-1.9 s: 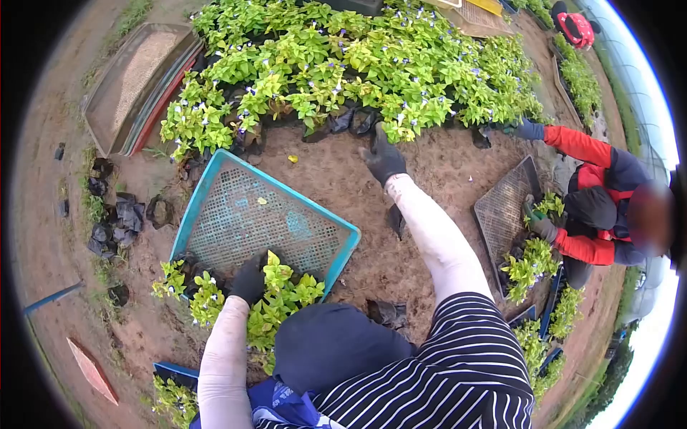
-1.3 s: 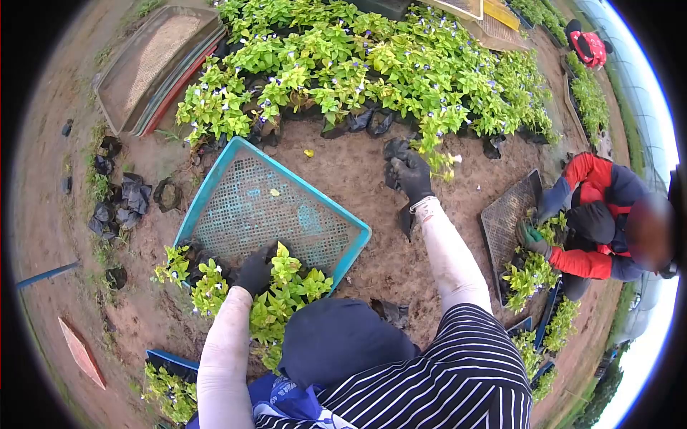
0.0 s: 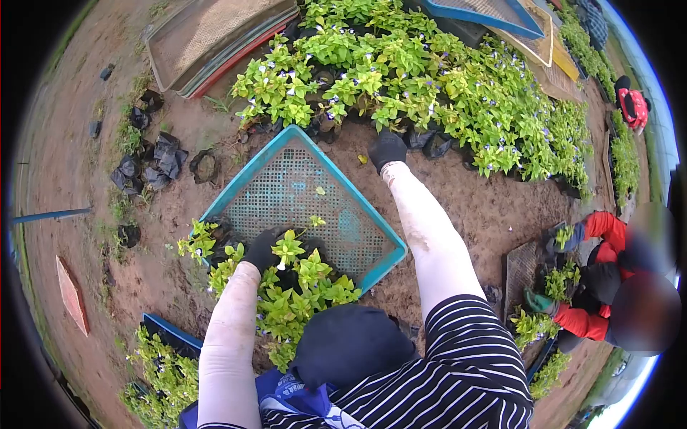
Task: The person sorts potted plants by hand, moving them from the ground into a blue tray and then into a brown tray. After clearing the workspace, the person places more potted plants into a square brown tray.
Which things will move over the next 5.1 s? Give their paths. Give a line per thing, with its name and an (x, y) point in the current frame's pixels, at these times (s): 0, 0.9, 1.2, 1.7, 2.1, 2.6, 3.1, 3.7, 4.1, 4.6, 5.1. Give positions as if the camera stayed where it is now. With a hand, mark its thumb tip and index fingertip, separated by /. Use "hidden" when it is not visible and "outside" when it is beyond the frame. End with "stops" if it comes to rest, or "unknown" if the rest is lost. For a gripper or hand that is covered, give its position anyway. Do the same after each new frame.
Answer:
teal-blue mesh tray: (298, 220) (298, 220) (298, 220) (298, 220) (298, 220) (298, 220) (298, 220) (298, 220) (298, 220) (287, 234) (287, 237)
leafy plant in black pot: (386, 116) (268, 223) (263, 233) (263, 233) (263, 237) (265, 237) hidden hidden hidden hidden hidden
crumpled black nursery pot: (420, 137) (420, 137) (421, 138) (415, 255) (415, 255) (415, 255) (415, 255) (415, 255) hidden hidden hidden
crumpled black nursery pot: (438, 146) (438, 146) (438, 146) (437, 148) (403, 223) (403, 223) (403, 223) (403, 223) hidden hidden hidden
leafy plant in black pot: hidden hidden (414, 109) (414, 109) (414, 109) (404, 111) (248, 210) (259, 224) hidden hidden hidden
leafy plant in black pot: hidden hidden hidden hidden hidden hidden (458, 123) (451, 120) (235, 184) (236, 206) (236, 206)
left hand: (287, 243)/(292, 227) (255, 212)/(264, 205) (264, 223)/(272, 213) (263, 223)/(271, 215) (259, 225)/(267, 218) (259, 221)/(269, 216) (246, 213)/(241, 196) (252, 218)/(248, 216) (253, 231)/(251, 212) (217, 322)/(217, 315) (234, 321)/(237, 315)
right hand: (372, 140)/(378, 124) (289, 240)/(281, 235) (412, 149)/(415, 136) (434, 168)/(432, 152) (430, 161)/(423, 142) (401, 134)/(405, 129) (316, 195)/(310, 191) (440, 137)/(447, 136) (257, 199)/(254, 195) (348, 188)/(345, 178) (347, 190)/(344, 180)

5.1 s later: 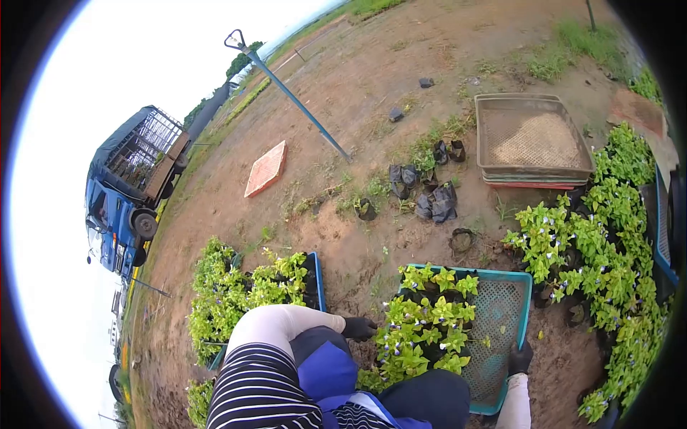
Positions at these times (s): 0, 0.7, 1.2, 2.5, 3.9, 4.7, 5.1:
teal-blue mesh tray: (456, 332) (455, 328) (453, 323) (443, 269) stops
flowering plant in black pot: hidden hidden hidden hidden (537, 260) (461, 287) (467, 304)
left hand: (374, 334)/(376, 332) (377, 325)/(387, 320) (400, 305)/(405, 308) (370, 261)/(363, 256) (365, 257)/(362, 255) stops
right hand: (515, 345)/(520, 337) (515, 343)/(521, 336) (510, 345)/(518, 337) (491, 269)/(503, 256) (504, 288)/(508, 282) (461, 297)/(463, 282) (538, 285)/(550, 280)

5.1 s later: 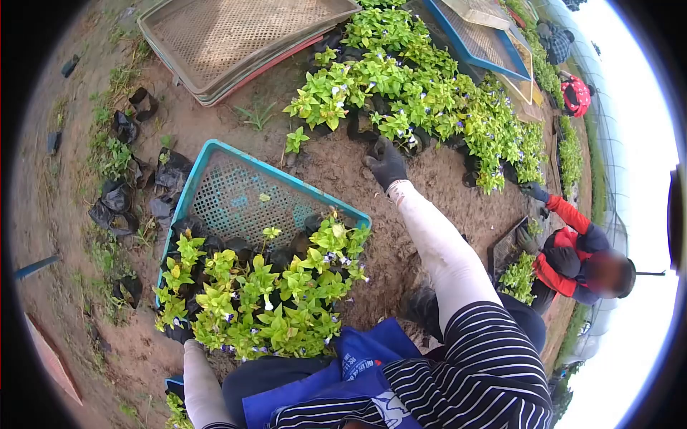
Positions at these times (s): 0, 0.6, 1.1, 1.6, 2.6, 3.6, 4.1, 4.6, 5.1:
sparse seedling in black pot: (389, 145) (389, 259) stops
flowering plant in black pot: (319, 109) (319, 109) (323, 102) (295, 218) (283, 253) hidden hidden hidden hidden
flowering plant in black pot: hidden hidden hidden (327, 91) (266, 216) (274, 230) hidden hidden hidden
leafy plant in black pot: hidden hidden hidden hidden (322, 76) (241, 192) (243, 203) (243, 203) hidden
bunch of potted flowering plants: hidden hidden hidden hidden hidden (345, 58) (346, 62) (260, 92) (220, 192)
right hand: (370, 157)/(377, 142) (379, 150)/(383, 125) (312, 134)/(318, 130) (314, 224)/(307, 221) (293, 215)/(281, 212) (268, 194)/(265, 189) (337, 77)/(338, 63) (246, 123)/(243, 120) (354, 125)/(353, 107)

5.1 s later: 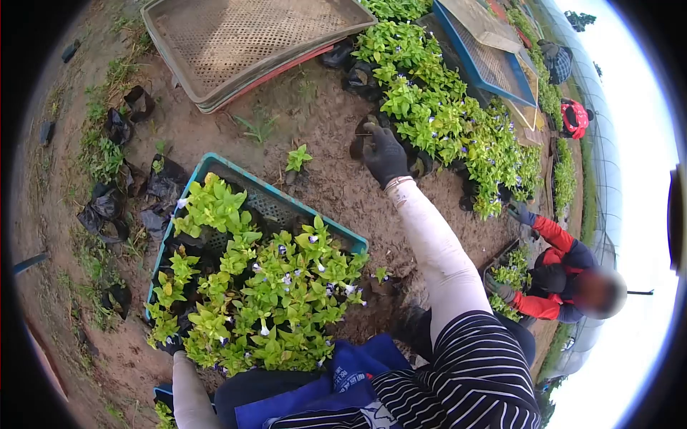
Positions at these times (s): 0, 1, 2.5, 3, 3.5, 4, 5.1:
teal-blue mesh tray: (252, 257) (252, 257) (252, 257) (252, 238) (236, 264) (170, 316) (176, 340)
crumpled black nursery pots: (368, 137) (242, 127) stops
leafy plant in black pot: (413, 127) (388, 118) (150, 320) outside outside outside hidden
black nursery pot with soil: hidden hidden hidden hidden hidden (420, 215) (450, 161)
left hand: (172, 327)/(164, 325) (175, 331)/(166, 329) (241, 237)/(226, 221) (199, 365)/(189, 360) (209, 353)/(207, 350) (149, 406)/(145, 399) (306, 108)/(299, 78)
right hand: (360, 148)/(361, 129) (366, 122)/(363, 118) (225, 201)/(226, 196) (294, 195)/(290, 188) (267, 233)/(270, 229) (219, 300)/(207, 290) (426, 190)/(425, 181)

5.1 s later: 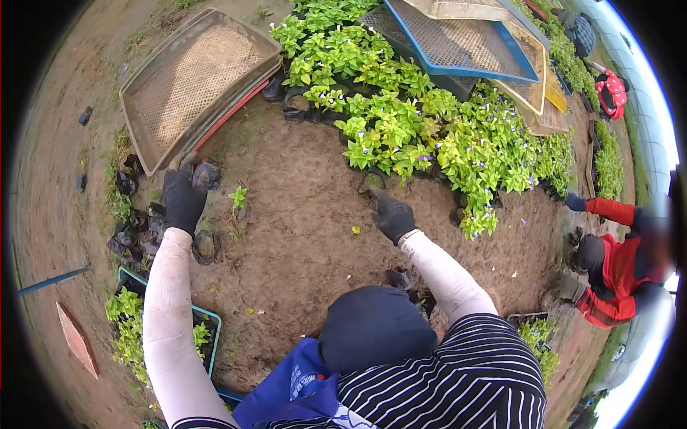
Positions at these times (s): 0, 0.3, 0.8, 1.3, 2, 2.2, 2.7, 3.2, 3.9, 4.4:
square brown mesh tray: (195, 84) (198, 76) (200, 86) (270, 217) (291, 235) stops
black nursery pot with soil: (372, 182) (297, 182) hidden hidden hidden hidden hidden hidden hidden hidden
flowering plant in black pot: hidden (365, 152) (365, 152) (366, 155) (294, 328) (294, 328) (294, 328) (294, 328) hidden hidden
leafy plant in black pot: hidden hidden hidden hidden (369, 128) (368, 129) (355, 135) (307, 310) stops
flowering plant in black pot: hidden hidden hidden hidden hidden hidden hidden (334, 109) (329, 98) (284, 285)
left hand: (198, 173)/(186, 152) (176, 152)/(165, 133) (172, 167)/(166, 159) (231, 295)/(208, 287) (268, 319)/(269, 315) (262, 318)/(264, 316) (256, 304)/(259, 309) (265, 310)/(268, 309) (265, 310)/(266, 309) (274, 297)/(278, 295)
right hand: (370, 214)/(371, 203) (306, 210)/(303, 202) (361, 209)/(359, 194) (363, 170)/(369, 166) (314, 266)/(308, 262) (364, 162)/(366, 141) (346, 159)/(351, 153) (326, 201)/(320, 194) (320, 113)/(320, 107) (309, 294)/(301, 295)

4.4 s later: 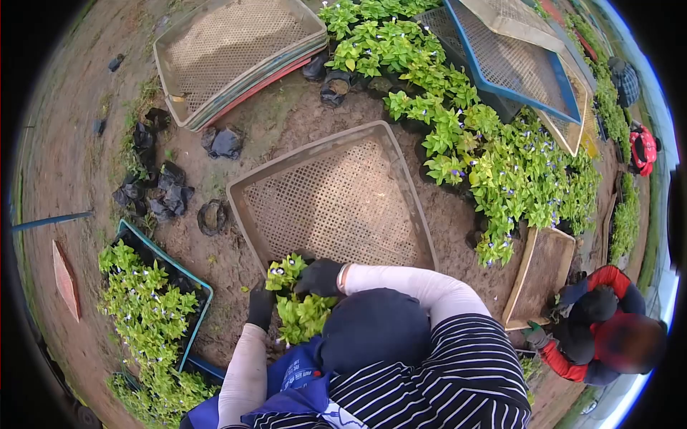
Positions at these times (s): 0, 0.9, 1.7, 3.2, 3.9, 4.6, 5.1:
leafy plant in black pot: (413, 109) (354, 157) (298, 251) stops
flowering plant in black pot: hidden (444, 138) (443, 145) (289, 219) stops
crumpled black nursery pot: hidden hidden hidden (429, 125) (457, 182) (457, 182) hidden
flowering plant in black pot: hidden hidden hidden hidden (483, 174) (476, 179) (426, 130)
left hand: (272, 281)/(277, 280) (274, 273)/(278, 264) stops
right hand: (309, 287)/(301, 286) (337, 187)/(333, 178) (423, 170)/(432, 158) (428, 134)/(430, 132) (413, 188)/(419, 172) (453, 191)/(462, 181) (395, 150)/(396, 142)

